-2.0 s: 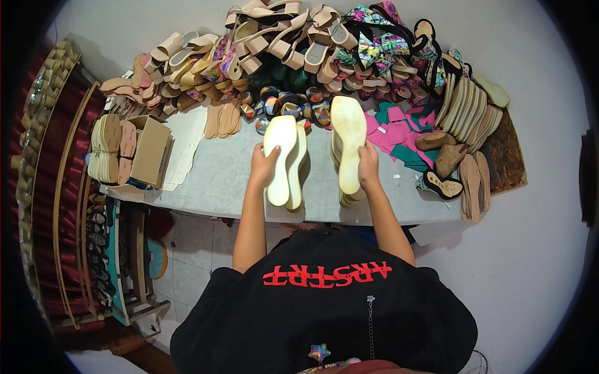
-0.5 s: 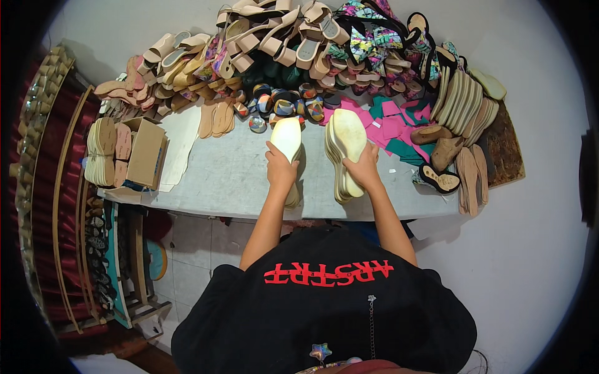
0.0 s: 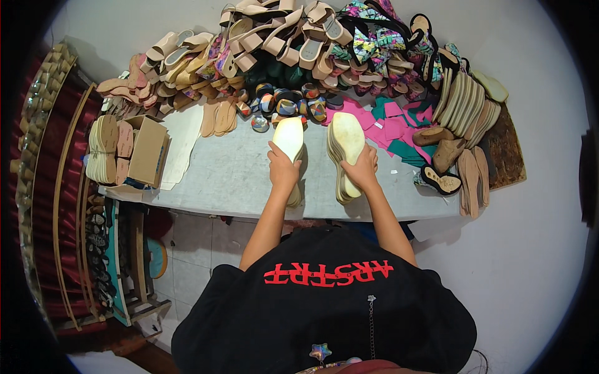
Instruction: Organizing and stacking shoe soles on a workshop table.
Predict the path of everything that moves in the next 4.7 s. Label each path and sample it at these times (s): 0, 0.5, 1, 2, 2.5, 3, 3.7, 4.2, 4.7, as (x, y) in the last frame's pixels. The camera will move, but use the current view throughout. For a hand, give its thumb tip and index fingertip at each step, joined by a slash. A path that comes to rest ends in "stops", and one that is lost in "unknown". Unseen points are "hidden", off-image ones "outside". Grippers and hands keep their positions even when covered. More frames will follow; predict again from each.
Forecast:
cream shoe sole: (350, 153) (348, 154) (347, 141) stops
cream sole with tan underside: hidden hidden hidden hidden hidden (496, 89) (472, 83) (492, 75) (443, 130)
cream sole with tan underside: hidden hidden hidden (492, 87) (486, 83) (505, 78) (440, 90) (424, 102) (393, 149)
cream sole with tan underside: hidden hidden hidden hidden hidden (505, 70) (446, 96) (432, 106) hidden
cream shoe sole: hidden hidden hidden hidden hidden hidden (440, 118) (421, 135) hidden
left hand: (298, 163)/(269, 143) (306, 155)/(275, 135) (359, 154)/(341, 126) (473, 138)/(474, 113) (477, 110)/(477, 88) (484, 79)/(487, 58) (444, 105)/(436, 99) (433, 120)/(416, 110) (392, 159)/(377, 148)
right hand: (343, 165)/(365, 143) (341, 165)/(365, 144) (376, 151)/(394, 139) (483, 102)/(508, 98) (482, 90)/(500, 89) (510, 82)/(517, 80) (476, 95)/(479, 90) (508, 91)/(509, 91) (467, 111)/(468, 102)

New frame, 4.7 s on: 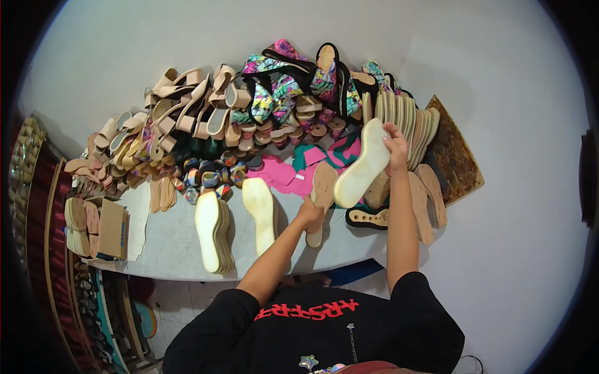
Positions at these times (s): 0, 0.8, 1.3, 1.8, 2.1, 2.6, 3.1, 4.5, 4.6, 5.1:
cream sole with tan underside: (365, 165) (269, 217) (263, 205) (267, 210) (269, 213) (266, 214) (261, 218) (261, 218) hidden hidden
cream sole with tan underside: (321, 196) (303, 208) (303, 208) (303, 208) (303, 208) (313, 202) (321, 199) (275, 184) (290, 186) (319, 196)
cream sole with tan underside: hidden hidden hidden hidden hidden hidden hidden (246, 208) (258, 207) (269, 210)
left hand: (324, 206)/(309, 197) (256, 223)/(263, 220) (256, 206)/(254, 197) (264, 212)/(254, 196) (265, 214)/(254, 198) (264, 214)/(250, 200) (259, 209)/(247, 196) (246, 223)/(248, 214) (258, 223)/(259, 214) (268, 222)/(266, 215)
right hand: (387, 136)/(388, 125) (264, 180)/(285, 162) (272, 211)/(277, 205) (279, 217)/(284, 209) (281, 219)/(286, 210) (304, 209)/(322, 202) (316, 216)/(338, 206) (286, 202)/(286, 192) (298, 202)/(299, 193) (322, 209)/(322, 200)

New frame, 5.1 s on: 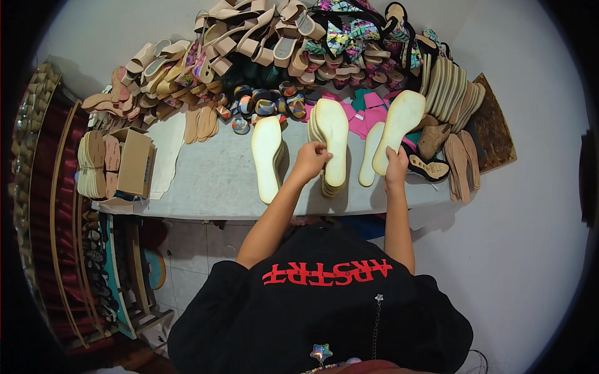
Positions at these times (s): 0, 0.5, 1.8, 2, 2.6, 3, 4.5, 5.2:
cream sole with tan underside: (397, 131) (383, 126) (263, 152) (262, 153) hidden hidden hidden hidden
cream shoe sole: (372, 154) (372, 154) (375, 149) (383, 128) (263, 153) (266, 154) (264, 155) (275, 152)
left hand: (331, 155)/(326, 149) (328, 153)/(319, 145) (265, 159)/(250, 151) (264, 152)/(251, 146) (249, 150)/(250, 147) (253, 148)/(247, 144) (319, 163)/(308, 153) (257, 163)/(266, 173)
right hand: (388, 148)/(387, 140) (378, 145)/(375, 139) (363, 172)/(381, 161) (367, 156)/(384, 141) (260, 184)/(274, 159) (280, 172)/(287, 153) (362, 141)/(353, 145) (270, 169)/(293, 145)

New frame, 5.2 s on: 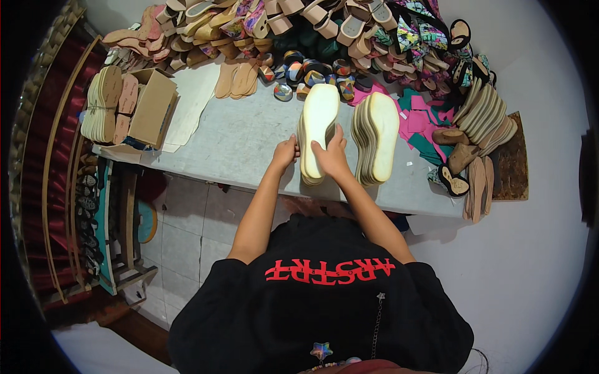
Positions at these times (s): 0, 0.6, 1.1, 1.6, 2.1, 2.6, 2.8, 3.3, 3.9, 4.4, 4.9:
stack of cream shoe soles: (316, 137) (315, 137) (320, 136) (321, 136) (326, 135) (326, 134) (316, 135) (281, 141) stops
stack of cream shoe soles: (374, 139) (374, 139) (374, 139) (374, 139) (374, 139) (374, 139) (374, 139) (374, 139) (371, 141) (352, 139) (336, 145)
cream sole with tan underside: (385, 136) (385, 136) (385, 136) (385, 136) (385, 136) (385, 136) (385, 136) (385, 136) (379, 136) (344, 135) hidden
cream shoe sole: (319, 129) (314, 130) (324, 129) (327, 130) (342, 132) (336, 131) (325, 132) hidden hidden hidden hidden
left hand: (294, 135)/(301, 148) (309, 138)/(300, 140) (320, 140)/(301, 142) (312, 134)/(312, 143) (333, 150)/(295, 137) (329, 145)/(299, 134) (318, 147)/(290, 134) (298, 160)/(257, 129) (301, 162)/(257, 129) (296, 159)/(256, 129) (301, 155)/(256, 132)
right hand: (312, 145)/(340, 127) (308, 156)/(343, 138) (313, 179)/(323, 156) (321, 180)/(329, 157) (351, 171)/(358, 152) (340, 166)/(349, 159) (316, 173)/(324, 162) (309, 176)/(307, 165) (391, 141)/(374, 145) (342, 145)/(375, 137) (314, 156)/(356, 136)

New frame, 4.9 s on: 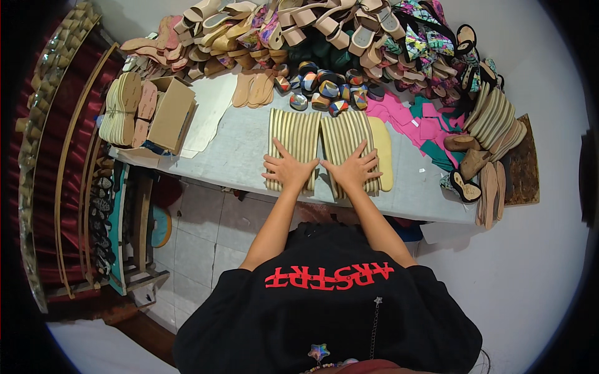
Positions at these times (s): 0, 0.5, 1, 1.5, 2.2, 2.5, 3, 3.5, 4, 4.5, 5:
left hand: (315, 162)/(271, 140) (317, 161)/(272, 142) (318, 164)/(274, 144) (318, 166)/(270, 150) (309, 158)/(267, 145) (311, 151)/(273, 131) (293, 172)/(272, 147) (296, 167)/(270, 144) (309, 118)/(290, 102) (320, 110)/(294, 110) (320, 112)/(298, 113)
right hand: (328, 163)/(368, 144) (382, 156)/(398, 153) (363, 149)/(378, 148) (357, 169)/(369, 150) (353, 171)/(374, 158) (355, 166)/(377, 159) (343, 196)/(375, 161) (337, 203)/(360, 161) (332, 203)/(357, 164) (332, 205)/(352, 164) (330, 202)/(348, 162)

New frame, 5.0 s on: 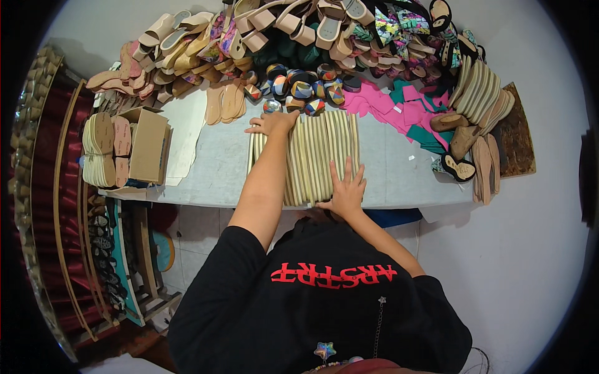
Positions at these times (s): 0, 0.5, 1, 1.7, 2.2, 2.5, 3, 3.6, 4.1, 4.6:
left hand: (297, 115)/(275, 119) (297, 115)/(275, 119) (296, 114)/(274, 118) (282, 207)/(256, 169) (286, 201)/(260, 161) (285, 198)/(257, 158) (257, 170)/(247, 160) (250, 161)/(250, 155) (262, 158)/(266, 153) (260, 157)/(262, 150)
right hand: (322, 206)/(334, 163) (316, 208)/(336, 164) (316, 204)/(335, 162) (344, 176)/(364, 158) (332, 195)/(361, 156) (334, 192)/(361, 154) (354, 169)/(361, 153) (360, 161)/(363, 155) (345, 152)/(361, 153) (348, 152)/(364, 153)

